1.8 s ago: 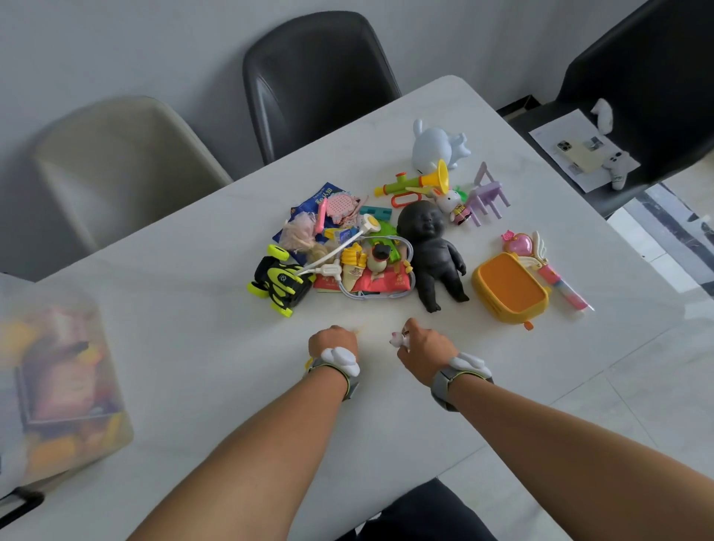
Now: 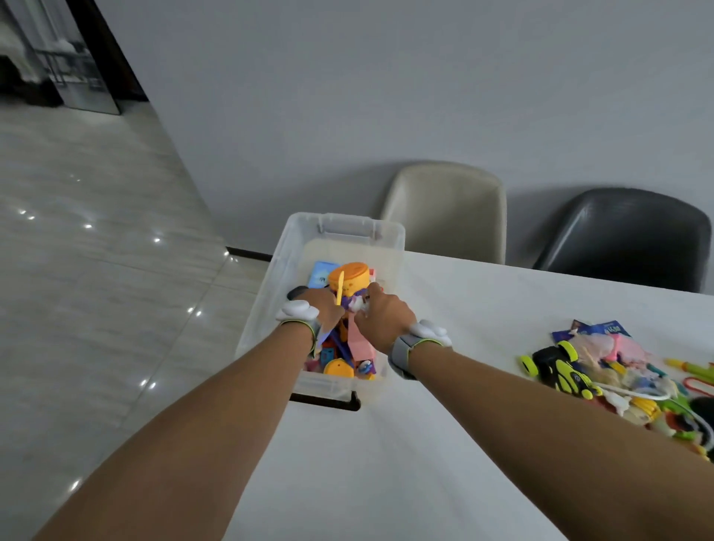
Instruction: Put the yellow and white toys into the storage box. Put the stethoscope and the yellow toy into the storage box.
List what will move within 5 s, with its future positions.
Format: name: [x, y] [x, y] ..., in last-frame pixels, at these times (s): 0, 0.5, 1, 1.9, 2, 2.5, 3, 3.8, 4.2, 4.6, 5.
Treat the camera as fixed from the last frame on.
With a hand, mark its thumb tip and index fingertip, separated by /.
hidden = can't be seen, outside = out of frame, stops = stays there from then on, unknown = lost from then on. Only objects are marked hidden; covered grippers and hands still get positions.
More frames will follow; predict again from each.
yellow and purple toy boat: [339, 289] [322, 321] [307, 351] stops
small white toy figure: [358, 303] [339, 338] hidden hidden hidden hidden hidden hidden hidden hidden hidden
toy stethoscope: [664, 402] [664, 402] [664, 402] [664, 402] [664, 402] [664, 402] [678, 412] [667, 395] [608, 489] [636, 507] [680, 530]
black and lime toy car: [561, 370] [561, 370] [561, 370] [561, 370] [561, 370] [567, 377] [545, 366] [487, 343] [494, 346] [496, 357] [496, 357]
small black, red and green figurine: [696, 429] [696, 429] [696, 429] [696, 429] [696, 429] [696, 429] [697, 430] [699, 431] [697, 509] outside outside
right hand: [358, 304]/[371, 301] [340, 340]/[346, 334] [347, 325]/[350, 325] [510, 353]/[495, 335] [531, 368]/[517, 350] [659, 412]/[649, 387] [628, 397]/[630, 389] [628, 369]/[624, 390] [589, 434]/[591, 440] [664, 467]/[674, 466] outside

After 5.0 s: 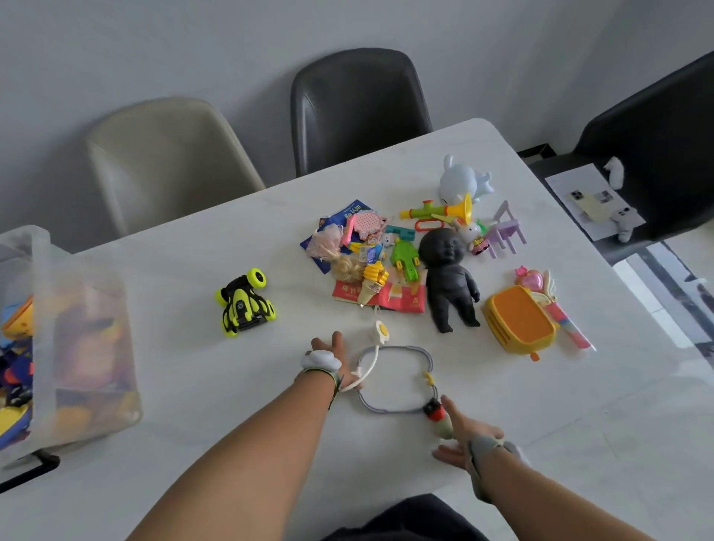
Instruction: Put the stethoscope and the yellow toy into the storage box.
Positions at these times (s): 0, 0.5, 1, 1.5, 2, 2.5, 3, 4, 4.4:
toy stethoscope: [385, 374] [384, 355] [343, 358] [320, 359] [333, 343] [308, 311] [162, 309] [8, 384] [4, 394]
yellow toy ice cream cone: [373, 282] [373, 282] [373, 282] [368, 267] [384, 274] [357, 249] [187, 226] outside [24, 413]
small black, red and green figurine: [438, 417] [412, 388] hidden hidden hidden [360, 292] [220, 281] [43, 406] [76, 406]
left hand: [366, 377]/[333, 345] [358, 358]/[343, 352] [305, 346]/[305, 339] [295, 339]/[282, 347] [313, 322]/[296, 340] [292, 301]/[268, 304] [94, 292]/[79, 315] outside outside
right hand: [437, 395]/[469, 432] [402, 379]/[425, 379] [396, 313]/[400, 323] [343, 270]/[384, 275] [366, 280]/[397, 281] [341, 260]/[368, 259] [157, 248]/[196, 232] outside outside

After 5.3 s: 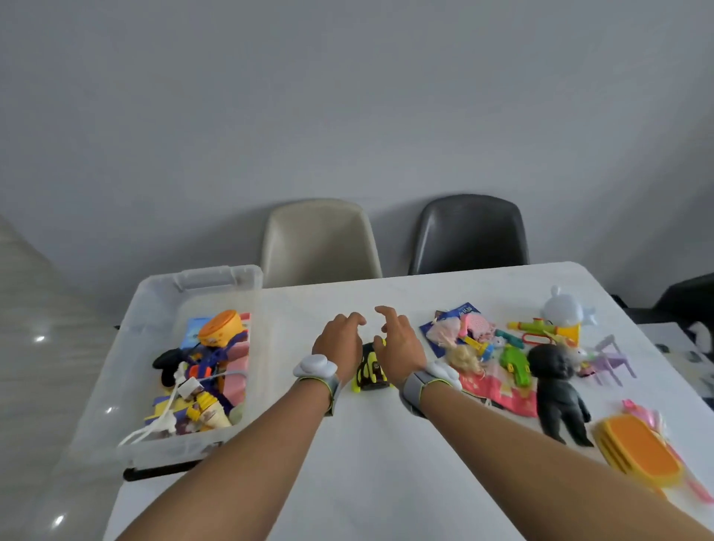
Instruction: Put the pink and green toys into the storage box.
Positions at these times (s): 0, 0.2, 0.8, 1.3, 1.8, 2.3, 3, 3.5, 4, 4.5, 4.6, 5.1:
pink-red booklet: [498, 392] [498, 392] [498, 392] [504, 377] [493, 404] [496, 345] [490, 348] [470, 322] [425, 320] [332, 302] [292, 301] [186, 340]
green plastic toy: [515, 365] [515, 365] [515, 365] [508, 356] [500, 361] [507, 358] [517, 354] [488, 347] [462, 336] [377, 311] [340, 310] [217, 354]
left hand: [351, 336]/[362, 321] [397, 341]/[407, 323] [499, 393]/[501, 370] [498, 393]/[500, 368] [478, 409]/[479, 394] [476, 360]/[479, 335] [475, 361]/[469, 342] [480, 334]/[456, 326] [440, 333]/[412, 327] [349, 311]/[320, 311] [310, 310]/[281, 310] [196, 353]/[162, 352]
right hand: [379, 336]/[377, 308] [428, 342]/[431, 319] [517, 375]/[513, 364] [516, 355]/[514, 340] [502, 371]/[503, 338] [498, 372]/[510, 353] [506, 360]/[513, 351] [489, 342]/[490, 336] [458, 337]/[457, 323] [362, 316]/[377, 294] [326, 316]/[339, 294] [203, 367]/[208, 340]

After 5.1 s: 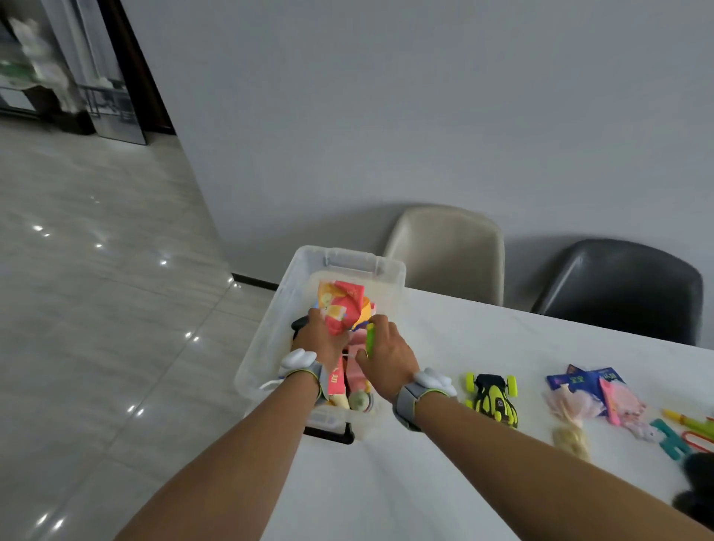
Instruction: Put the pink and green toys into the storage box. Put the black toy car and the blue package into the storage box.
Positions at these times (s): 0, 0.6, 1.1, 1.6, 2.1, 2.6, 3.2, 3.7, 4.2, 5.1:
black and lime toy car: [492, 398] [492, 398] [492, 398] [492, 398] [492, 396] [479, 396] [475, 395] [475, 396] [475, 396] [476, 363]
pink-red booklet: [341, 316] [321, 344] [339, 334] [312, 342] [320, 351] stops
green plastic toy: [370, 339] [351, 399] stops
blonde doll in pink dress: [573, 418] [573, 418] [573, 418] [573, 418] [573, 418] [573, 418] [560, 409] [568, 421] [577, 426] [593, 411]
blue package: [585, 384] [585, 384] [585, 384] [585, 384] [585, 384] [585, 384] [585, 384] [583, 383] [566, 395] [559, 370]
left hand: [350, 331]/[320, 319] [318, 338]/[317, 318] [338, 314]/[324, 307] [360, 339]/[347, 349] [501, 358]/[491, 350] [538, 412]/[510, 377] [523, 421]/[515, 376] [521, 420]/[515, 375] [518, 422]/[514, 376] [523, 411]/[521, 354]
right hand: [363, 349]/[370, 324] [340, 376]/[350, 350] [364, 358]/[364, 340] [412, 366]/[416, 350] [520, 407]/[521, 393] [592, 436]/[600, 423] [572, 417]/[576, 387] [581, 391]/[593, 383] [581, 406]/[590, 404] [591, 394]/[600, 402]

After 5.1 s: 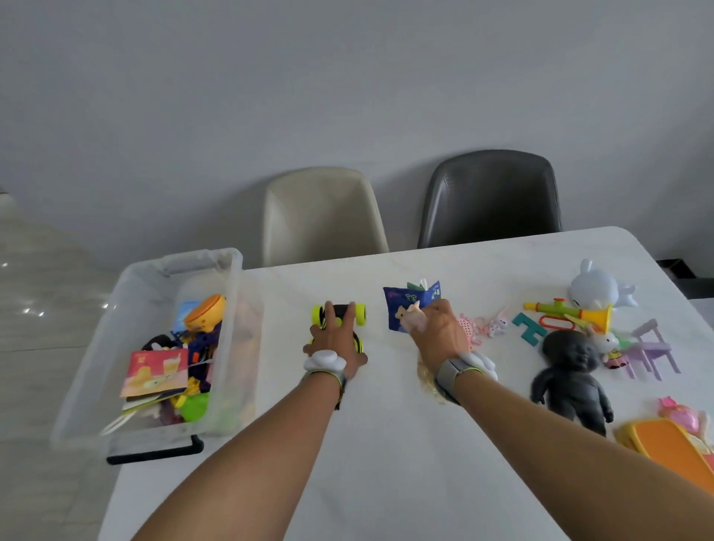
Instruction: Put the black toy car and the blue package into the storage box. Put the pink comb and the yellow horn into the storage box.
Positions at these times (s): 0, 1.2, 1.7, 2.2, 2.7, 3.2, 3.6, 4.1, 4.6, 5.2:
black and lime toy car: [337, 323] [151, 297] [181, 295] [187, 300] [173, 311] stops
blonde doll in pink dress: [419, 338] [165, 309] [199, 328] [205, 348] stops
blue package: [411, 305] [190, 272] [228, 289] [223, 299] stops
pink comb: [467, 328] [467, 328] [467, 328] [467, 328] [467, 328] [467, 328] [467, 328] [467, 328] [461, 325] [456, 339]
teal letter-shaped piece: [530, 328] [530, 328] [530, 328] [530, 328] [530, 328] [530, 328] [530, 328] [530, 328] [528, 322] [501, 352]
pink toy flute: [474, 332] [474, 332] [474, 332] [474, 332] [474, 332] [474, 332] [474, 332] [474, 332] [474, 332] [479, 355]
left hand: [362, 359]/[353, 305] [165, 317]/[135, 273] [185, 313]/[169, 276] [166, 299]/[165, 291] [218, 284]/[229, 269] [333, 328]/[337, 305] [445, 354]/[432, 330] [507, 365]/[489, 324] [508, 341]/[496, 314] [482, 352]/[465, 330]
right hand: [413, 323]/[417, 330] [161, 299]/[170, 292] [204, 315]/[208, 309] [177, 320]/[193, 299] [243, 301]/[251, 282] [365, 336]/[374, 315] [490, 354]/[499, 336] [543, 358]/[549, 338] [525, 343]/[529, 316] [513, 349]/[516, 341]

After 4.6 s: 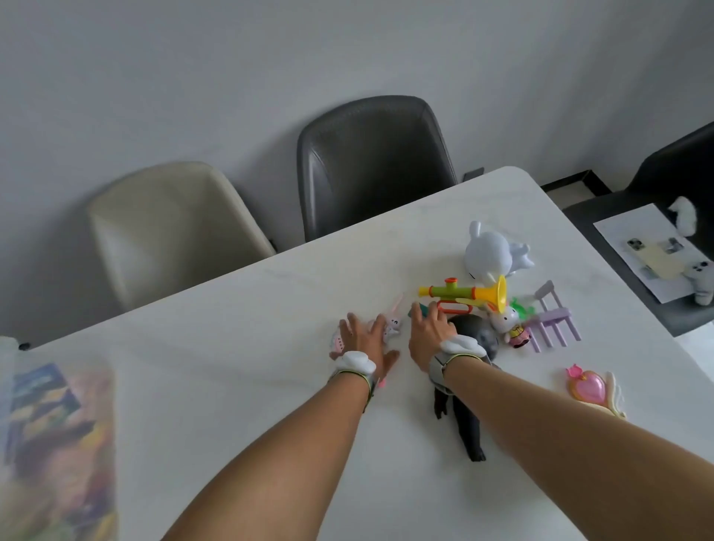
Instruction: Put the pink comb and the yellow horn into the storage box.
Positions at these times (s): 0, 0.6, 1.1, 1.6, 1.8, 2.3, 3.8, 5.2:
pink comb: [347, 337] [346, 355] [355, 355] [364, 356] [368, 356] [345, 367] outside outside
yellow and green toy horn: [465, 293] [465, 293] [465, 293] [463, 297] [454, 300] [429, 304] outside outside
teal letter-shaped piece: [422, 311] [401, 352] [416, 309] [430, 299] [422, 314] [408, 309] outside outside
pink toy flute: [383, 379] [367, 376] [361, 393] stops
left hand: [396, 350]/[381, 316] [370, 371]/[349, 345] [335, 348]/[349, 340] [369, 354]/[387, 346] [360, 361]/[378, 354] [333, 344]/[349, 335] outside outside
right hand: [417, 345]/[419, 307] [407, 353]/[411, 339] [424, 318]/[425, 303] [445, 306]/[450, 274] [431, 311]/[437, 301] [413, 318]/[416, 312] outside outside

